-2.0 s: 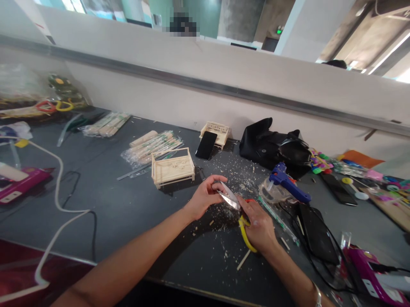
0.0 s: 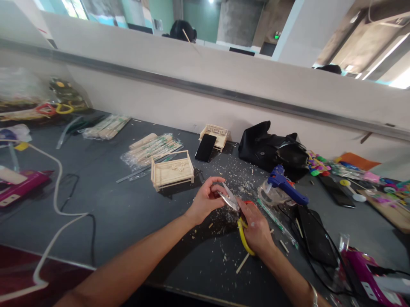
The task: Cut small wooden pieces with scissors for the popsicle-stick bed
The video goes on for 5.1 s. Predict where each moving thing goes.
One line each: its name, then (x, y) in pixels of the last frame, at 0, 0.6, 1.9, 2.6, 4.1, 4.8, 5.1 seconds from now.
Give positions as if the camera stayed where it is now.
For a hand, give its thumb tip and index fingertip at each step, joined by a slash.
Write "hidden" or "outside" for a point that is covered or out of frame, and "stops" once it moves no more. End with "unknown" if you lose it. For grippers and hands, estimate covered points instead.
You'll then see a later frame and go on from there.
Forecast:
left hand: (227, 204)/(224, 182) (227, 202)/(224, 182) (230, 202)/(223, 183) (232, 200)/(225, 184) (225, 202)/(229, 190) stops

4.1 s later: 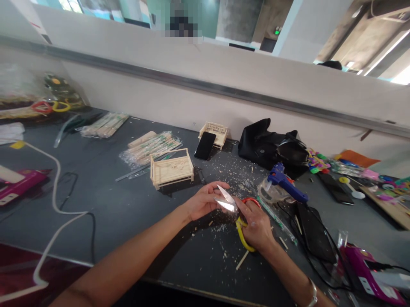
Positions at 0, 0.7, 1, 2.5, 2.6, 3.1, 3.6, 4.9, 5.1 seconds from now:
scissors with yellow and red handles: (238, 211) (238, 211) (238, 212) (240, 208) (240, 209) (239, 208) (239, 208) (245, 207) (240, 209)
left hand: (225, 199)/(229, 188) (225, 199)/(229, 188) (225, 199)/(230, 189) (224, 194)/(222, 182) stops

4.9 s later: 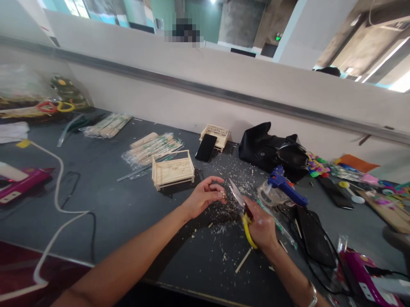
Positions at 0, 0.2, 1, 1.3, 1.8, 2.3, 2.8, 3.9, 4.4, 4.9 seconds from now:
small flower-shaped wooden piece: (224, 195) hidden hidden hidden (223, 195) (222, 192) (224, 189) (196, 201) (196, 201) (205, 197)
left hand: (225, 196)/(223, 183) (222, 196)/(223, 183) (221, 202)/(227, 187) (221, 202)/(228, 188) (223, 195)/(225, 184) (225, 192)/(222, 187) (225, 190)/(223, 186) (186, 166)/(189, 168) unknown
right hand: (247, 214)/(237, 197) (246, 216)/(233, 199) (246, 215)/(231, 200) (245, 216)/(231, 202) (246, 209)/(239, 197) (246, 207)/(241, 196) stops

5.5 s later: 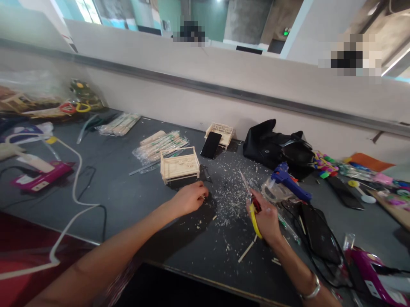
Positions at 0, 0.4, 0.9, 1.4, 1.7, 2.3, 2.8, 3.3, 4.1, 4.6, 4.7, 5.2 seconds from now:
scissors with yellow and red handles: (251, 197) (251, 198) (253, 200) (253, 200) (252, 201) (245, 203) (243, 204) (242, 206) (248, 203) (245, 206) stops
small flower-shaped wooden piece: (221, 186) (230, 182) (230, 180) (227, 179) (225, 180) (224, 178) (223, 179) (224, 179) (223, 176) hidden hidden hidden
left hand: (201, 198)/(206, 199) (230, 181)/(234, 185) (230, 180)/(230, 182) (229, 183)/(226, 177) (230, 184)/(225, 177) (227, 183)/(224, 175) (225, 183)/(225, 177) (221, 183)/(225, 178) (229, 181)/(224, 175) (231, 190)/(229, 179) (231, 194)/(231, 180) (232, 195)/(233, 184)
right hand: (249, 200)/(245, 191) (250, 200)/(246, 191) (251, 201)/(247, 191) (252, 200)/(247, 191) (251, 203)/(245, 191) (251, 208)/(239, 193) (249, 207)/(239, 194) (246, 210)/(237, 192) (252, 207)/(244, 192) (249, 209)/(240, 188) (249, 210)/(238, 188) (249, 211)/(236, 190)

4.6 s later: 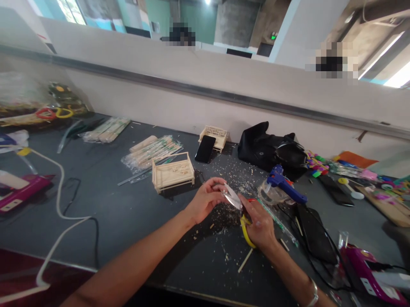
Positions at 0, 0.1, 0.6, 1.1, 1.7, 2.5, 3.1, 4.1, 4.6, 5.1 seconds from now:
left hand: (228, 197)/(225, 184) (228, 201)/(227, 185) (229, 202)/(229, 189) (227, 202)/(229, 191) (228, 201)/(228, 190) (227, 203)/(232, 191) (227, 202)/(229, 187) (229, 202)/(225, 196) stops
right hand: (247, 213)/(236, 192) (246, 214)/(235, 193) (247, 216)/(233, 195) (246, 217)/(232, 201) (245, 217)/(233, 196) (246, 215)/(234, 199) (248, 212)/(238, 194) (248, 214)/(235, 193) stops

